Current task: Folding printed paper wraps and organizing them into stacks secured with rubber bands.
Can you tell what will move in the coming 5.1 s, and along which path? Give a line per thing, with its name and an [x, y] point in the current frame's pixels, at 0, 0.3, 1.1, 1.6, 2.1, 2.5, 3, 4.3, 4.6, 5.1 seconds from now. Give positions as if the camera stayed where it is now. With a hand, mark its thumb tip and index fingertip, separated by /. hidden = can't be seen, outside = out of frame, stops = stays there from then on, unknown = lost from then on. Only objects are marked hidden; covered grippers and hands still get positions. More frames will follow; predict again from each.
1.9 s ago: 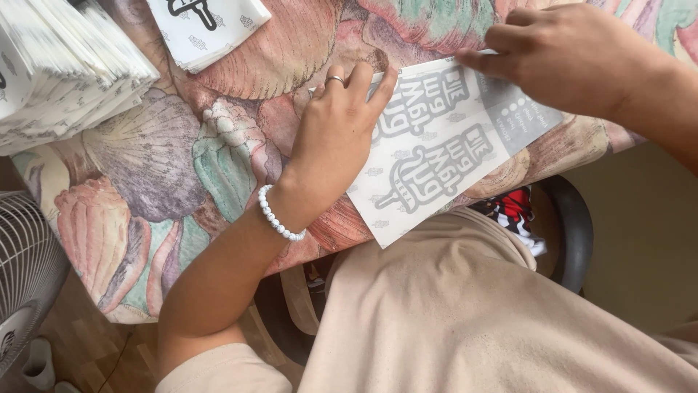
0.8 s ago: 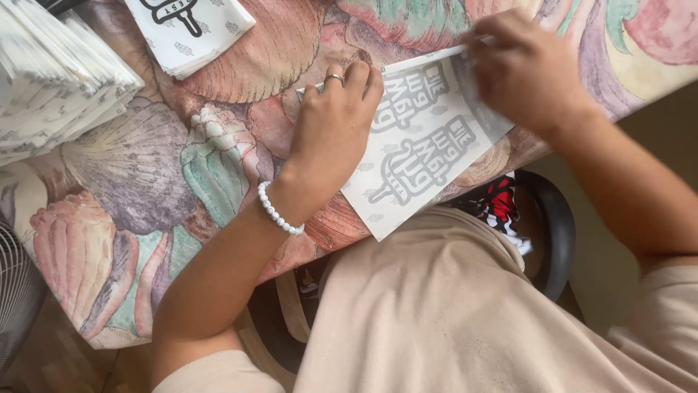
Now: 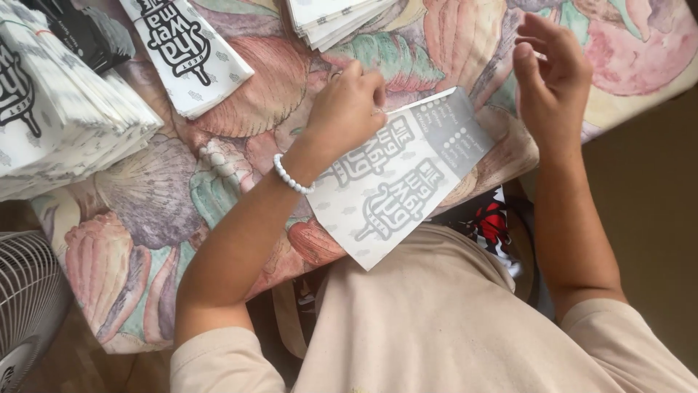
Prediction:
printed shawarma paper wrap: [395, 169] [404, 168] [403, 56] [394, 83] [388, 104] [399, 114] [416, 116] stops
left hand: [382, 117]/[379, 104] [395, 141]/[385, 104] [347, 94]/[346, 86] [317, 131]/[299, 90] [304, 117]/[305, 108] [322, 138]/[322, 132] [336, 169]/[339, 164] [329, 170]/[339, 156] [327, 172]/[340, 158] [331, 173]/[343, 162]
right hand: [520, 43]/[525, 17] [515, 55]/[520, 29] [448, 51]/[448, 48] unknown

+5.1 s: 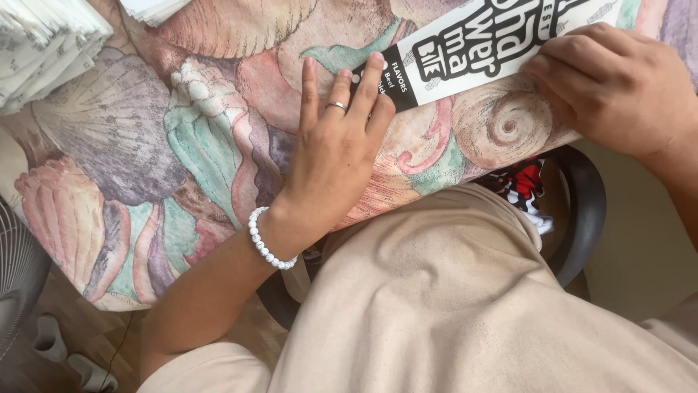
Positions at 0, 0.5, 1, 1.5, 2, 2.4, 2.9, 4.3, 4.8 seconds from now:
left hand: [363, 119]/[380, 104] [357, 130]/[398, 107] [375, 120]/[391, 113] [368, 118]/[397, 101] [361, 118]/[403, 99] [372, 117]/[410, 102] [359, 118]/[406, 111] [364, 126]/[443, 85] [357, 121]/[430, 82]
right hand: [533, 64]/[532, 61] [454, 94]/[451, 93] [525, 71]/[521, 65] [497, 64]/[490, 50] [454, 21]/[464, 37] outside/[572, 18] [559, 55]/[547, 53] [556, 42]/[542, 26] [517, 28]/[473, 1]

